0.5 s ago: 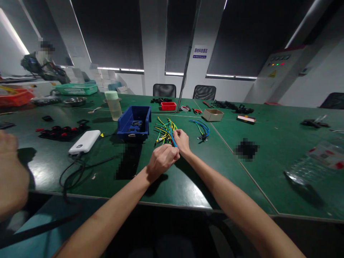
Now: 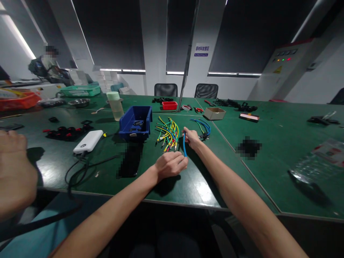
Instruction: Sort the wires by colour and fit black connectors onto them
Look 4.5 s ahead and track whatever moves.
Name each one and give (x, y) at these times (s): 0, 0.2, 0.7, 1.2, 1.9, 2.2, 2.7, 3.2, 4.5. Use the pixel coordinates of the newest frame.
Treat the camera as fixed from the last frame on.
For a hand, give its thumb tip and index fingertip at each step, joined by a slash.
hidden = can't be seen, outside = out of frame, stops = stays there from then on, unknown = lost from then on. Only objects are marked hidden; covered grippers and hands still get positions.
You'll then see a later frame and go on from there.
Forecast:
blue wire with ring terminal: (184, 145) (184, 144) (186, 148) (186, 150) (185, 148) (185, 149) (184, 148) (182, 154) (183, 160)
black connector sleeve: hidden hidden hidden hidden hidden hidden (134, 116) hidden (160, 138)
left hand: (186, 164)/(186, 162) (183, 160)/(181, 163) (144, 115)/(144, 113) (143, 130)/(144, 127) (142, 130)/(143, 126) (142, 128)/(143, 124) (139, 116)/(140, 114) (162, 143)/(167, 141) (161, 140)/(164, 138)
right hand: (184, 128)/(183, 132) (191, 126)/(188, 130) (194, 124)/(188, 130) (192, 123)/(187, 130) (195, 124)/(187, 128) (197, 123)/(188, 128) (198, 125)/(192, 129) (196, 131)/(193, 135) (197, 138)/(200, 141)

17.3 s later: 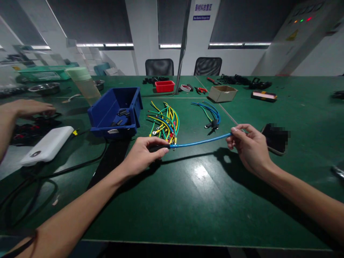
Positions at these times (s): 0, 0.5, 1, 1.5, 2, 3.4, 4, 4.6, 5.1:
right hand: (231, 129)/(235, 130) (229, 131)/(232, 132) (228, 131)/(230, 133) (229, 131)/(231, 132) (228, 131)/(230, 133) (226, 132)/(230, 133) (225, 132)/(231, 134) (224, 133)/(228, 134) (225, 132)/(228, 131)

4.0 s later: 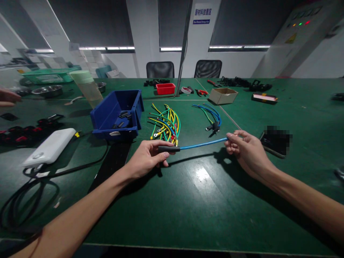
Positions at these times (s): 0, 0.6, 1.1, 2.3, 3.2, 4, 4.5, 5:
blue wire with ring terminal: (197, 145) (196, 145) (196, 144) (185, 134) (184, 134) (186, 135) stops
black connector sleeve: (169, 148) (169, 148) (168, 147) (161, 137) (159, 137) (162, 138) stops
left hand: (173, 156)/(175, 147) (173, 155)/(176, 146) (172, 154)/(176, 146) (161, 138)/(168, 135) (161, 139)/(167, 138) (165, 143)/(169, 139) (164, 143)/(169, 140) (168, 144)/(172, 140)
right hand: (227, 135)/(233, 136) (225, 135)/(230, 136) (226, 134)/(230, 134) (212, 127)/(214, 128) (209, 128)/(212, 129) (214, 125)/(211, 129) (217, 125)/(212, 128) (218, 124)/(210, 127)

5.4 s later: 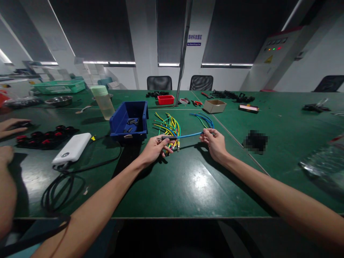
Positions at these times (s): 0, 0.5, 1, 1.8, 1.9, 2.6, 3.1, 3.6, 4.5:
blue wire with ring terminal: (187, 135) (187, 135) (188, 137) (186, 143) (186, 143) (186, 144) (185, 144) (185, 145) (190, 140)
black connector sleeve: (169, 138) (170, 137) (170, 140) (171, 152) (170, 152) (168, 152) (167, 153) (167, 153) (171, 146)
left hand: (172, 139)/(174, 140) (172, 139)/(174, 138) (172, 144)/(173, 139) (170, 137)/(178, 147) (170, 137)/(177, 147) (165, 133)/(175, 148) (165, 133)/(175, 148) (166, 133)/(174, 148) (177, 146)/(177, 146)

